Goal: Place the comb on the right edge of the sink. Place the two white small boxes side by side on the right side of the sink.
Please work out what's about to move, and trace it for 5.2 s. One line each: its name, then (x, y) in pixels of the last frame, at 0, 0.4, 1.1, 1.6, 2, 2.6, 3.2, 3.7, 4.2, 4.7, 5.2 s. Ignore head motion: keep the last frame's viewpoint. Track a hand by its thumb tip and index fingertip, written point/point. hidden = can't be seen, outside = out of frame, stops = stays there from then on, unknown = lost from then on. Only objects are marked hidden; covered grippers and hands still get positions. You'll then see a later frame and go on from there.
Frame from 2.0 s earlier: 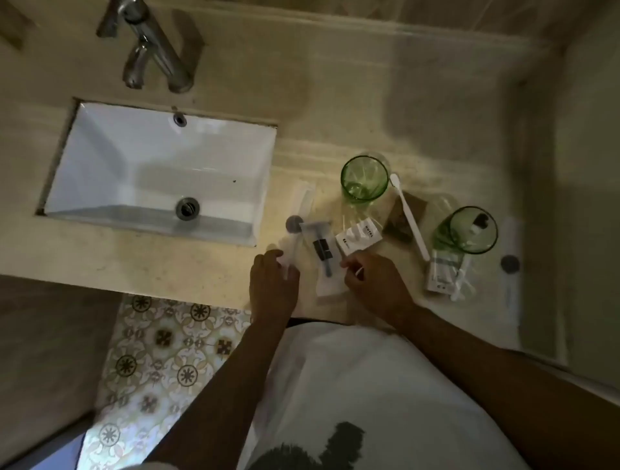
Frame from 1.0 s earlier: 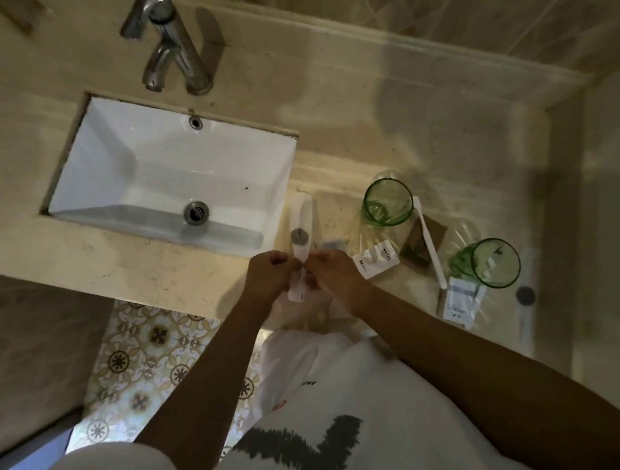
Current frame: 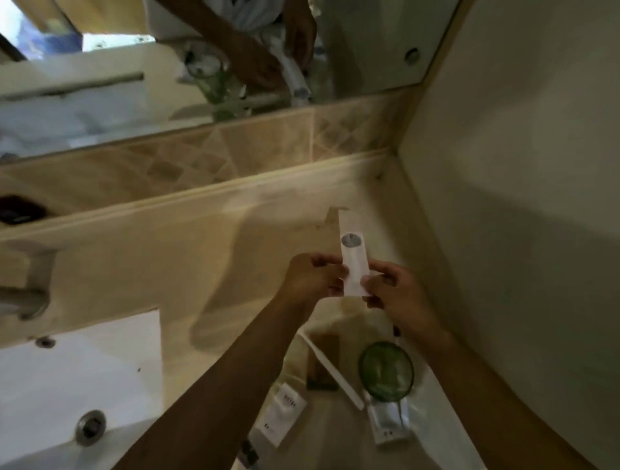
comb in translucent sleeve with round grey label: (354, 252) (373, 229) (379, 221) (387, 217) stops
comb in translucent sleeve with round grey label: hidden hidden hidden hidden hidden (437, 356) (377, 277) (364, 227) stops
left hand: (345, 273)/(343, 266) (365, 248)/(364, 243) (368, 229)/(371, 210) (374, 227)/(379, 204) (380, 278)/(373, 273) (414, 331)/(426, 317) (364, 269)/(363, 249) (363, 231)/(351, 203) (356, 225)/(355, 200) (345, 248)/(344, 253) (299, 421)/(307, 437)
right hand: (363, 278)/(362, 264) (387, 255)/(388, 246) (366, 268)/(382, 245) (365, 260)/(380, 237) (428, 322)/(419, 309) (427, 399)/(433, 365) (402, 311)/(383, 288) (370, 254)/(367, 236) (368, 244)/(366, 229) (407, 306)/(392, 296) (390, 402)/(380, 398)

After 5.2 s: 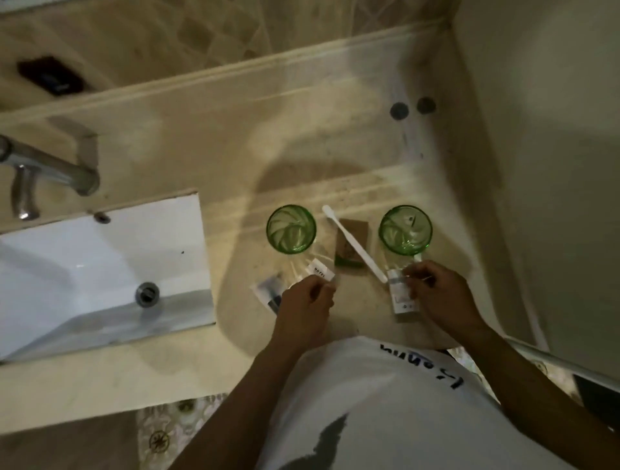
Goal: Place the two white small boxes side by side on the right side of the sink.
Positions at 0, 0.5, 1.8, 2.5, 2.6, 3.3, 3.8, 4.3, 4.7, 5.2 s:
small white box: (318, 272) (310, 284) (342, 190) (361, 99) (361, 94) stops
small white box: (402, 292) (402, 292) (402, 292) (402, 292) (402, 292) (402, 292) (402, 292) (402, 300) (370, 252) (315, 165)
left hand: (327, 285)/(334, 298) (280, 300)/(284, 295) (330, 214)/(326, 199) (348, 105)/(352, 102) (348, 100)/(354, 100) (350, 162)/(361, 165) (376, 296)/(385, 300) (383, 301)/(392, 298) (350, 265)/(353, 240) (309, 181)/(299, 170)
right hand: (412, 278)/(403, 275) (329, 291)/(330, 271) (364, 205)/(359, 182) (372, 108)/(368, 97) (370, 103)/(368, 95) (438, 161)/(434, 151) (429, 283)/(424, 273) (420, 297)/(414, 282) (386, 254)/(401, 220) (339, 173)/(341, 156)

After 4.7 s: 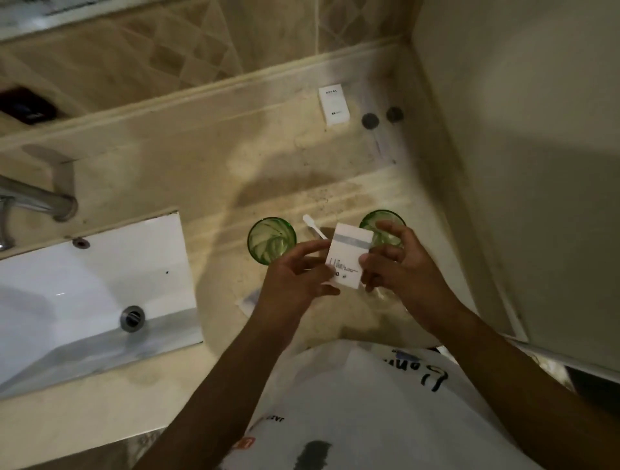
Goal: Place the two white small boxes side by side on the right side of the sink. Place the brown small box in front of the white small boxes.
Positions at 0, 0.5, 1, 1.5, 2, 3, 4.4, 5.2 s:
small white box: (348, 256) (290, 176) (305, 139) (307, 126) (297, 122) (292, 128) (306, 105) (309, 111)
left hand: (328, 270)/(330, 246) (285, 192)/(275, 182) (294, 149)/(293, 138) (288, 147)/(285, 131) (281, 137)/(286, 135) (283, 121)/(282, 108) (296, 136)/(297, 117) (293, 132)/(289, 108)
right hand: (362, 257)/(374, 223) (313, 183)/(313, 166) (315, 130)/(315, 115) (322, 118)/(324, 114) (307, 125)/(309, 102) (294, 138)/(302, 121) (306, 135)/(312, 108) (343, 124)/(351, 100)

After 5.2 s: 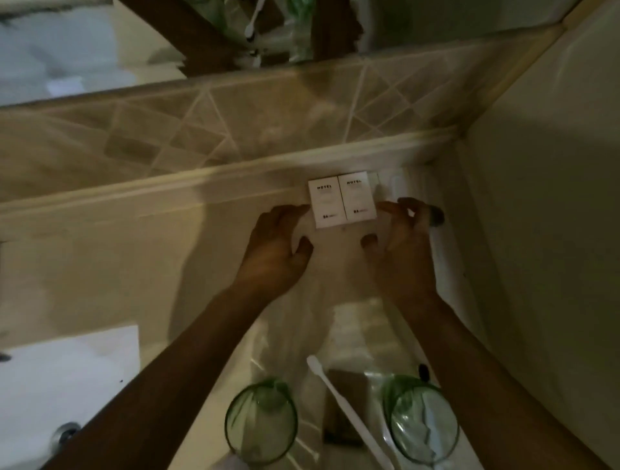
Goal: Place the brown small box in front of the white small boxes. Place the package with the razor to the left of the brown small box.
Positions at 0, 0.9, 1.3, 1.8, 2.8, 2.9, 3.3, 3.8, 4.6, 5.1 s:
small brown box: (346, 407) (348, 395) (318, 439) (331, 462) (346, 350) (346, 295) (344, 192) (340, 186) stops
left hand: (304, 238)/(301, 204) outside outside outside (305, 387)/(309, 359) (313, 331)/(326, 304) (321, 205)/(325, 196) (311, 200)/(317, 189) (202, 334)/(216, 325) outside
right hand: (372, 236)/(385, 205) outside/(319, 447) outside outside/(341, 465) (379, 371)/(388, 332) (372, 316)/(380, 280) (365, 209)/(370, 183) (362, 206)/(366, 179) (396, 321)/(386, 309) outside

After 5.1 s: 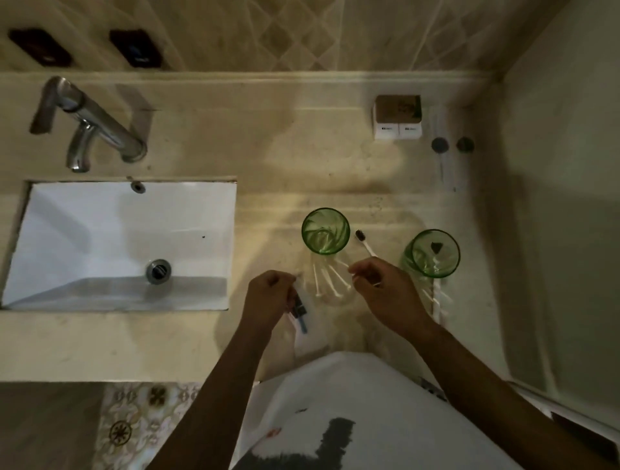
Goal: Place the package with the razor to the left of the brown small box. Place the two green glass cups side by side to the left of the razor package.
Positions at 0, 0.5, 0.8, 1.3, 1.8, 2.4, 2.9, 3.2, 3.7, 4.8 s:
razor in translucent package: (300, 312) (300, 312) (298, 311) (297, 318) (289, 260) (342, 157) (348, 142) (349, 144) (351, 138) (353, 134)
left hand: (286, 282)/(296, 283) (280, 286)/(288, 288) (273, 300)/(270, 299) (287, 300)/(288, 299) (276, 247)/(272, 247) (329, 152)/(326, 141) (332, 139)/(335, 130) (332, 159)/(336, 146) (337, 161)/(338, 138) (296, 235)/(300, 226)
right hand: (357, 278)/(349, 273) (355, 278)/(347, 275) (328, 306)/(325, 293) (298, 308)/(300, 314) (296, 261)/(297, 241) (354, 156)/(355, 144) (360, 145)/(360, 139) (351, 158)/(355, 146) (352, 152)/(358, 133) (331, 249)/(332, 218)

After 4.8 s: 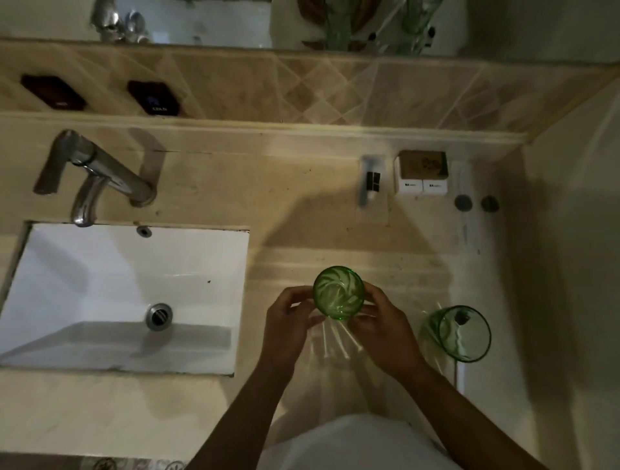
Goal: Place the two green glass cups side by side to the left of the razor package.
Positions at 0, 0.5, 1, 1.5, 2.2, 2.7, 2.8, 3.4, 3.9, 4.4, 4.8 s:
green glass cup: (339, 293) (328, 196) (332, 157) stops
green glass cup: (459, 332) (459, 332) (459, 332) (459, 332) (459, 332) (459, 332) (459, 332) (441, 311) (290, 213) (268, 158) (267, 152)
left hand: (313, 303)/(318, 293) (301, 202)/(308, 195) (299, 161)/(315, 151) (299, 161)/(309, 153) (316, 225)/(328, 228) (420, 314)/(424, 307) (424, 315)/(431, 306) (407, 315)/(422, 296) (263, 223)/(266, 217) (245, 172)/(249, 163) (246, 163)/(248, 154)
right hand: (351, 320)/(353, 285) (332, 219)/(343, 193) (335, 184)/(344, 159) (332, 184)/(345, 154) (371, 229)/(377, 204) (497, 351)/(495, 327) (480, 361)/(485, 332) (451, 345)/(459, 314) (303, 238)/(310, 212) (269, 185)/(280, 159) (268, 186)/(281, 157)

